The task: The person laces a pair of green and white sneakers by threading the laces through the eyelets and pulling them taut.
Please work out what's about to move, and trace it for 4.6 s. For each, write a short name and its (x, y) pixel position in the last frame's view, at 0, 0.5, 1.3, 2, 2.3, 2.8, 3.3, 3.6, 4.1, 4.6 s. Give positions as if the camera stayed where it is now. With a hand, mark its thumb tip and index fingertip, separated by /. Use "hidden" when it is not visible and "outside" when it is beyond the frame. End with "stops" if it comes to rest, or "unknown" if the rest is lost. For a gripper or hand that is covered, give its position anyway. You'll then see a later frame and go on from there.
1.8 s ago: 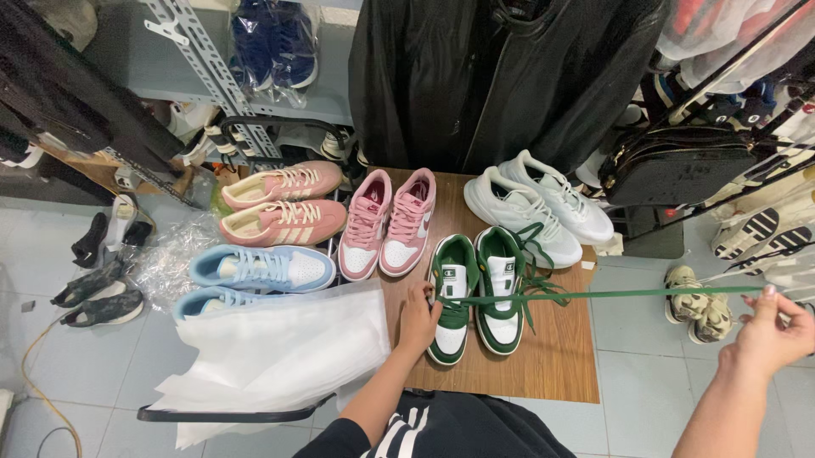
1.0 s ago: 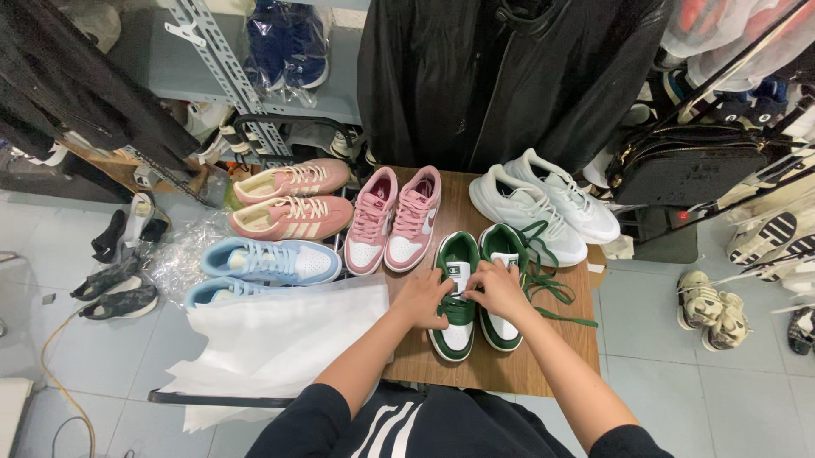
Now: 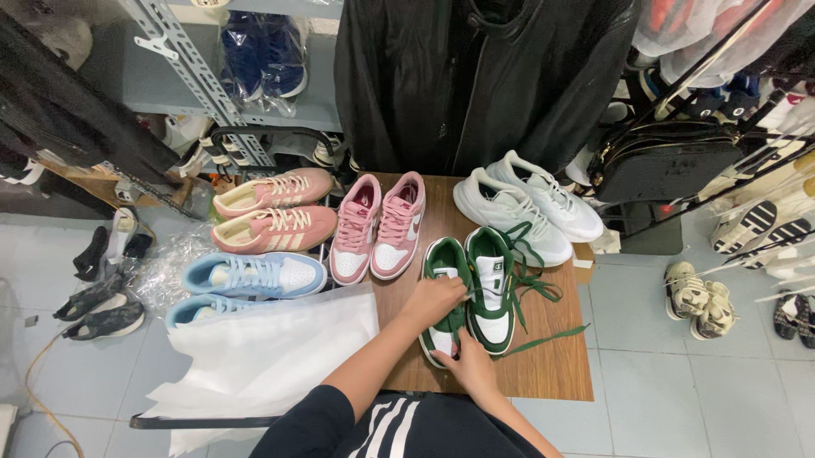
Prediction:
green shoelace: (458, 323) (434, 304) (476, 305) (449, 314) (436, 320) (430, 321) (448, 315) (449, 319) (446, 318) (438, 317)
left hand: (464, 300)/(457, 295) (403, 267)/(407, 270) (433, 301)/(439, 285) (409, 313)/(413, 321) (389, 330)/(392, 339) (376, 352)/(375, 353) (444, 299)/(449, 292) (446, 304)/(447, 300) (445, 306)/(447, 300) (439, 303)/(440, 297)
right hand: (432, 351)/(456, 346) (450, 337)/(455, 352) (553, 307)/(560, 320) (517, 316)/(509, 309) (487, 315)/(485, 304) (472, 307)/(471, 300) (466, 301)/(473, 298) (460, 302)/(467, 298) (459, 303)/(464, 300) (451, 305)/(454, 309)

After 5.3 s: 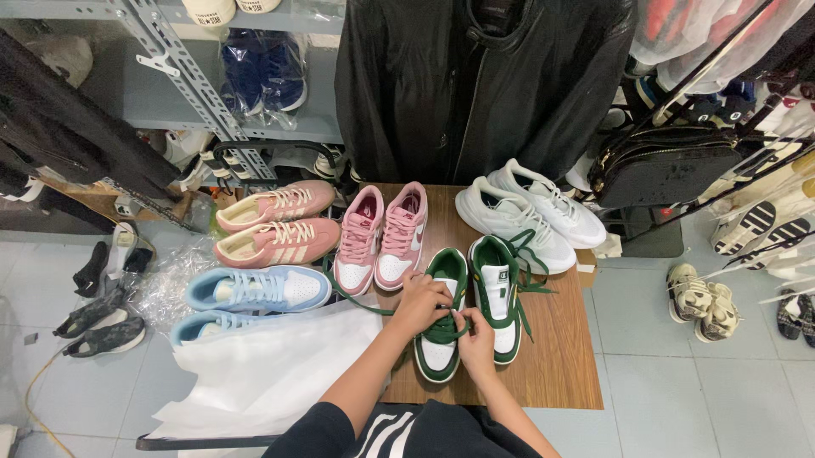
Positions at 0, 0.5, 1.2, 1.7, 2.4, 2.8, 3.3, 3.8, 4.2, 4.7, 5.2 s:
green shoelace: (446, 329) (449, 328) (443, 325) (417, 293) (375, 285) (369, 281) (498, 295) (422, 304) (394, 300) (418, 310) (426, 348)
left hand: (447, 313)/(447, 308) (451, 316)/(452, 308) (447, 309)/(448, 300) (365, 275)/(366, 272) (255, 268)/(256, 274) (230, 250)/(233, 253) (423, 324)/(419, 293) (357, 290)/(357, 281) (318, 296)/(316, 273) (366, 296)/(365, 287) (412, 317)/(416, 302)
right hand: (455, 315)/(458, 318) (463, 313)/(463, 320) (464, 314)/(459, 292) (475, 308)/(459, 292) (462, 312)/(456, 292) (450, 315)/(466, 299) (603, 261)/(585, 271) (535, 320)/(539, 310) (438, 319)/(443, 310) (471, 336)/(463, 330) (447, 407)/(437, 392)

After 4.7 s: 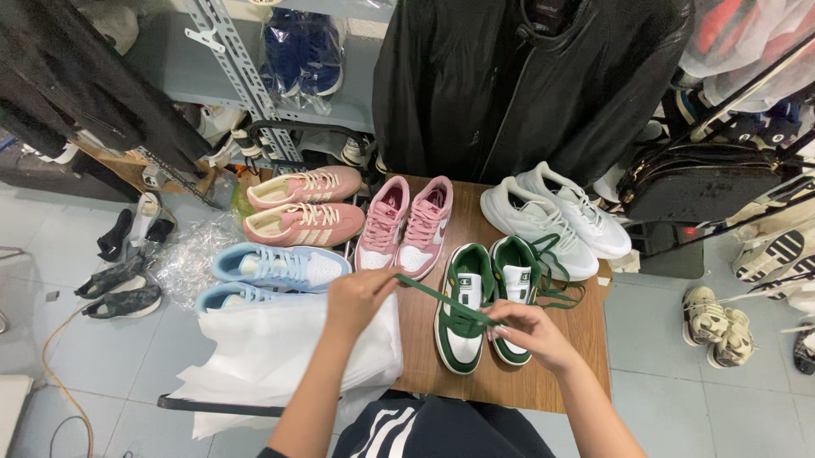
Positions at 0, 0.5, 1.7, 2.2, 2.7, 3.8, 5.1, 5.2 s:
green shoelace: (446, 300) (448, 340) (453, 327) (451, 326) (457, 320) (506, 321) (471, 322) (459, 321)
left hand: (396, 281)/(396, 272) (434, 309)/(440, 295) (453, 302)/(451, 298) (456, 304)/(466, 289) (454, 296)/(456, 285) (473, 284)/(468, 273) (487, 277)/(474, 271) (486, 276)/(474, 271)
right hand: (496, 332)/(489, 325) (470, 397)/(460, 382) (466, 306)/(466, 300) (466, 304)/(468, 300) (476, 303)/(478, 299) (607, 360)/(636, 347) (460, 355)/(466, 355) (438, 360)/(443, 355)

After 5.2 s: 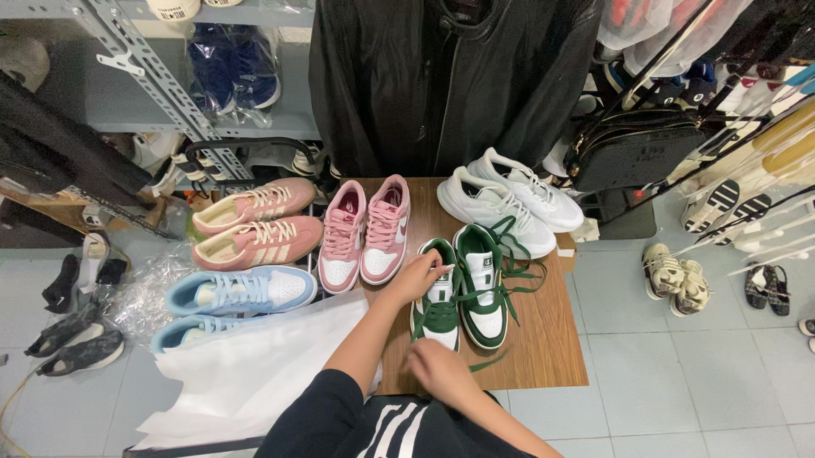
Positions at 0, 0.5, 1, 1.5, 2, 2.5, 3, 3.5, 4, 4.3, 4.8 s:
green shoelace: (428, 318) (442, 311) (469, 299) (528, 300) (503, 315) (443, 311) (443, 308) (441, 308) stops
left hand: (448, 269)/(436, 266) (447, 268)/(436, 266) (450, 268)/(437, 267) (447, 269)/(436, 268) (443, 268)/(435, 268) (445, 278)/(438, 267) (432, 292)/(435, 267) (432, 295)/(434, 268) (432, 293)/(436, 269) (438, 275)/(440, 268) (442, 269)/(439, 265)
right hand: (413, 361)/(417, 356) (464, 303)/(474, 286) (529, 296)/(529, 305) (712, 304)/(701, 337) (649, 318)/(648, 301) (458, 300)/(457, 295) (452, 292)/(452, 289) (453, 295)/(452, 291) (453, 297)/(453, 292) (450, 298)/(453, 291) (441, 300)/(440, 290)

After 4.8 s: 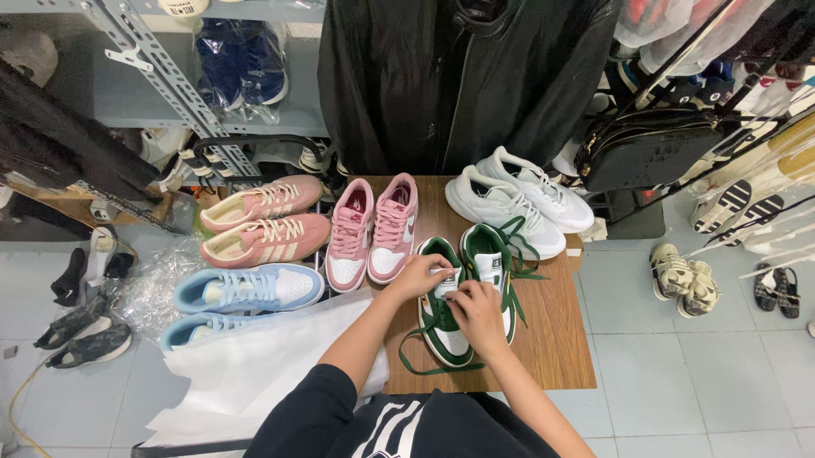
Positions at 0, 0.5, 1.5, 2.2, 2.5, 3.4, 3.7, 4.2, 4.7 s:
green shoelace: (444, 313) (443, 316) (441, 318) (415, 307) (409, 297) (422, 317) (405, 333) (393, 336) (390, 334)
left hand: (452, 272)/(448, 268) (447, 274)/(449, 268) (449, 278)/(450, 269) (397, 288)/(409, 302) (337, 260)/(343, 259) (418, 326)/(408, 344) (358, 371)/(359, 385) (291, 396)/(292, 384) (323, 314)/(328, 313)
right hand: (451, 305)/(451, 295) (449, 298)/(448, 288) (439, 301)/(440, 294) (405, 270)/(401, 254) (444, 282)/(445, 270) (445, 279)/(445, 279) stops

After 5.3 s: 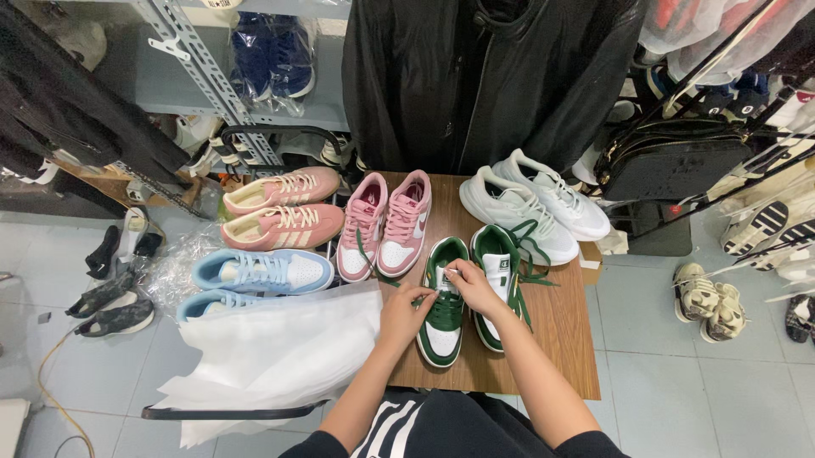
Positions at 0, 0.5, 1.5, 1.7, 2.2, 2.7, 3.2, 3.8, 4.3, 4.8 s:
green shoelace: (441, 307) (443, 308) (447, 309) (447, 309) (525, 296) (458, 295) (451, 299) (493, 296) (477, 309) (455, 315)
left hand: (435, 299)/(432, 296) (436, 295)/(432, 296) (445, 295)/(446, 296) (445, 296)/(446, 296) (418, 286)/(417, 277) (415, 291)/(406, 293) (414, 285)/(404, 286) (468, 285)/(469, 273) (447, 297)/(451, 311) (424, 330)/(424, 336)
right hand: (446, 273)/(447, 275) (447, 273)/(448, 273) (458, 297)/(467, 300) (453, 296)/(459, 300) (724, 307)/(707, 301) (522, 291)/(523, 281) (482, 304)/(488, 301) (535, 298)/(537, 288) (518, 307)/(521, 297) (484, 300)/(483, 294)

